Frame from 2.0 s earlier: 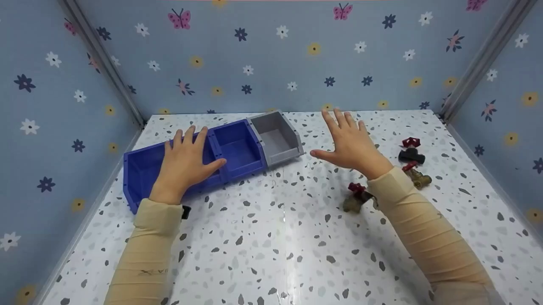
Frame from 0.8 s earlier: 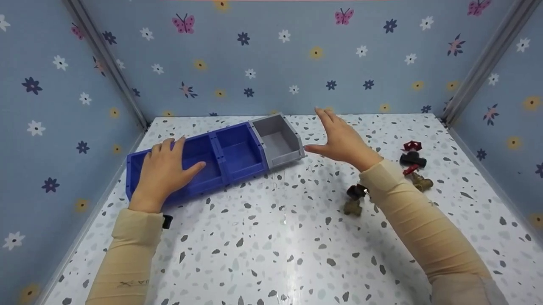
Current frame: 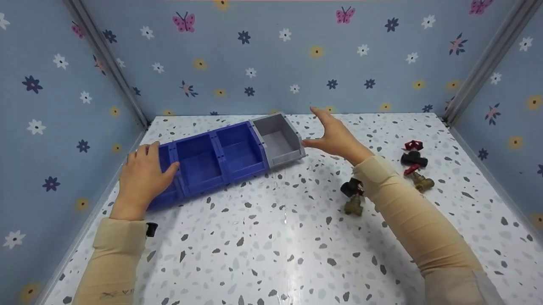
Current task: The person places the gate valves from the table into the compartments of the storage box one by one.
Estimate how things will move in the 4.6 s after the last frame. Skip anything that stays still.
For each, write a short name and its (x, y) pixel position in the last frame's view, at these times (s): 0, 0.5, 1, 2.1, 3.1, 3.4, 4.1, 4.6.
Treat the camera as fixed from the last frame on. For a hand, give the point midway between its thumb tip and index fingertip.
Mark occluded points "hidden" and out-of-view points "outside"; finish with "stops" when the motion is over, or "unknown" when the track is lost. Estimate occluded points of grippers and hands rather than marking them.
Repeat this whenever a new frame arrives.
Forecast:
blue and gray four-compartment storage box: (216, 163) (216, 163) (216, 163) (216, 163) (216, 162) (216, 162) (222, 160) (232, 157)
left hand: (162, 149) (146, 154) (133, 159) (125, 177) (126, 182) (126, 184) (131, 180) (142, 177)
right hand: (300, 121) (296, 120) (292, 120) (293, 128) (292, 138) (292, 138) (297, 141) (306, 141)

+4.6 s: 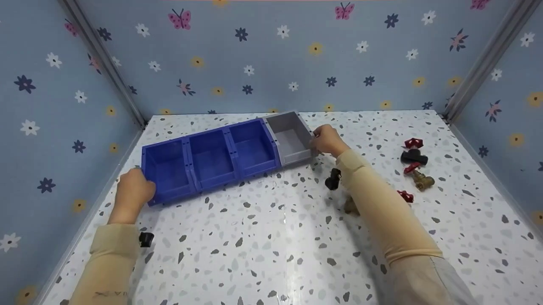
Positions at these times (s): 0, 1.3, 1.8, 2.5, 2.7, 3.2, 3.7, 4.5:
blue and gray four-compartment storage box: (230, 157) (256, 150) (266, 148) (278, 147) (282, 146) (294, 145) (300, 145) (305, 149)
left hand: (140, 177) (169, 163) (178, 158) (191, 152) (195, 150) (206, 145) (213, 141) (218, 143)
right hand: (305, 139) (331, 139) (339, 140) (353, 140) (357, 140) (367, 145) (374, 151) (380, 157)

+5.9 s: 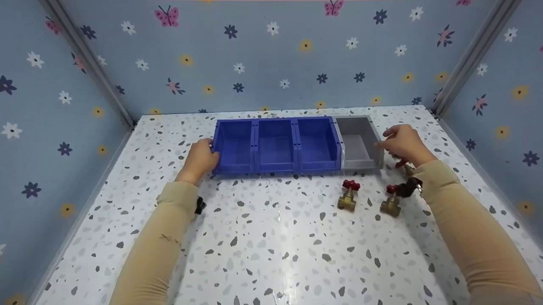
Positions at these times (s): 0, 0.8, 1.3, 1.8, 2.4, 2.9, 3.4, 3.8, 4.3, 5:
right hand: (372, 138) (380, 129) (388, 127) (396, 126) (402, 130) (404, 135) (403, 141) (398, 144) stops

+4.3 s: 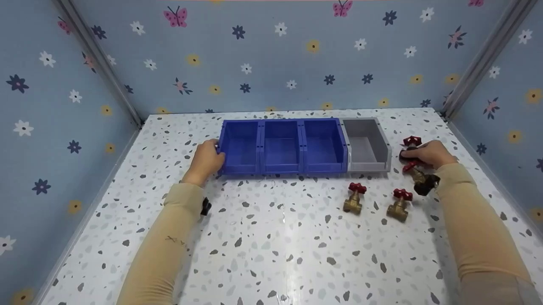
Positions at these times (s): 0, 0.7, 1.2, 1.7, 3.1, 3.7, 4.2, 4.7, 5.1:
black gate valve with red handwheel: (411, 150) (411, 149) (409, 147) (409, 145) (411, 129) (408, 126) (402, 122) (392, 123) (384, 126)
right hand: (403, 150) (404, 148) (403, 147) (402, 146) (402, 129) (398, 126) (393, 122) (384, 122) (377, 126)

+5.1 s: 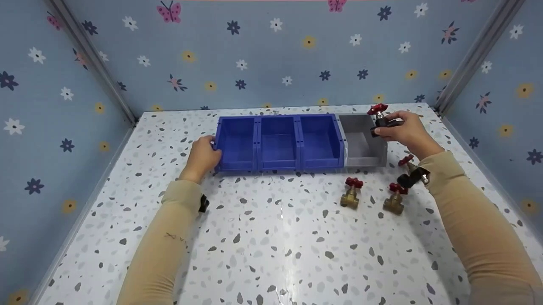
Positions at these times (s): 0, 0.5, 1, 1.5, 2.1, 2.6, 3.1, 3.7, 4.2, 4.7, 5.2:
black gate valve with red handwheel: (380, 121) (372, 125) (365, 126) (360, 127) (355, 130) (353, 133) (351, 136) (351, 138) (351, 139) (352, 141) (356, 144)
right hand: (373, 121) (364, 124) (358, 126) (353, 128) (349, 129) (349, 133) (346, 136) (344, 139) (344, 138) (343, 140) (349, 135)

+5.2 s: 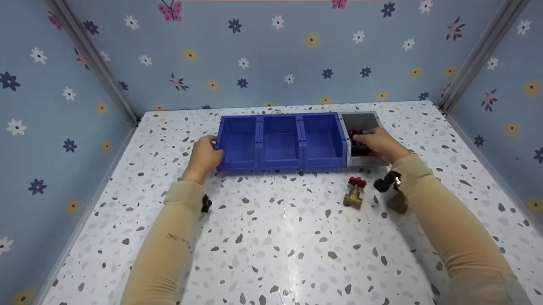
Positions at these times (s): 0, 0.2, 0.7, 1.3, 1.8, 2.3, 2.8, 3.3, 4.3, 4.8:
right hand: (352, 133) (354, 131) (358, 125) (365, 116) (375, 114) (383, 119) (391, 132) (399, 142) (408, 164) (411, 167)

